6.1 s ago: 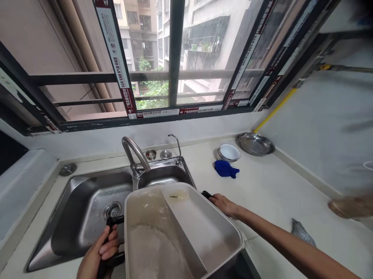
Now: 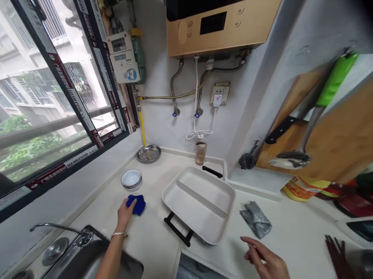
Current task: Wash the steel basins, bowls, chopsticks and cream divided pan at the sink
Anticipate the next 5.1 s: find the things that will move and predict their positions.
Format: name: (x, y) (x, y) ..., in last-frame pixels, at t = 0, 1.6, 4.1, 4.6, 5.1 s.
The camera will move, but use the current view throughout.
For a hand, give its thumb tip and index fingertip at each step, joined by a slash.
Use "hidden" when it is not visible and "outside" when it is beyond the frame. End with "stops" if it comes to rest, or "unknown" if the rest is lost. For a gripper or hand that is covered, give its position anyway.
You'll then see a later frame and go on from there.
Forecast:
cream divided pan: (199, 203) hidden (191, 204) (193, 204) (194, 205)
blue cloth: (137, 204) (186, 176) (206, 186) (188, 181) (186, 178)
right hand: (242, 245)/(237, 239) (185, 184)/(182, 186) (203, 185)/(200, 184) (187, 182)/(182, 179) (188, 172)/(186, 169)

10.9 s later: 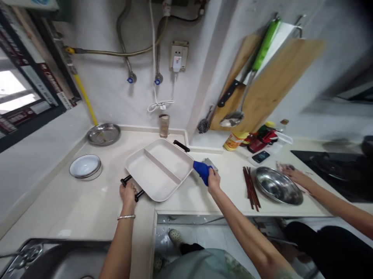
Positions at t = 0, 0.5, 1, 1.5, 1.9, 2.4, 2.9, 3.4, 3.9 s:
cream divided pan: (159, 169) (158, 167) (157, 165) (162, 170) (165, 167) (173, 164) (183, 162) (194, 162) (194, 160)
blue cloth: (175, 184) (188, 174) (182, 178) (187, 186) (191, 177) (194, 169) (201, 152) (187, 176) (192, 133)

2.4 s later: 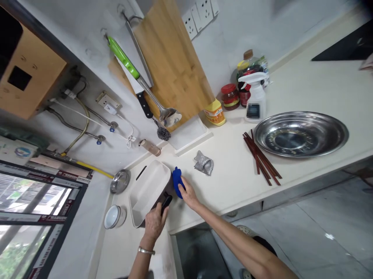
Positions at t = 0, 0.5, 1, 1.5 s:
cream divided pan: (150, 192) (152, 188) (155, 187) (142, 191)
blue cloth: (177, 181) (170, 164) (167, 196) (143, 161)
left hand: (169, 209)/(164, 208) (161, 184)/(164, 189) (158, 182)/(160, 191) (131, 179)/(137, 191)
right hand: (180, 184)/(177, 175) (173, 171)/(171, 160) (164, 210)/(158, 196) (144, 165)/(139, 160)

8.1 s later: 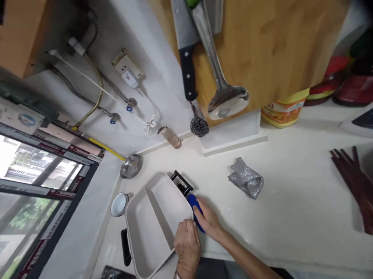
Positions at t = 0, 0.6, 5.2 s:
blue cloth: (195, 210) (155, 188) hidden
left hand: (190, 223)/(194, 226) (125, 261)/(112, 264) unknown
right hand: (195, 205)/(192, 203) (154, 191)/(153, 186) outside

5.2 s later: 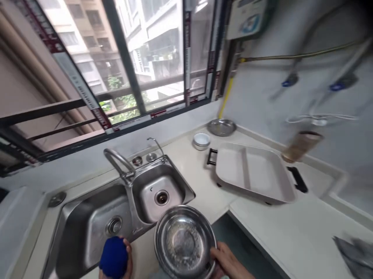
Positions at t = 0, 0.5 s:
blue cloth: (114, 257) (111, 265)
large steel basin: (185, 243) (159, 195)
left hand: (117, 257)/(117, 239) (105, 262)/(107, 249)
right hand: (209, 252)/(209, 256) (166, 196)/(168, 194)

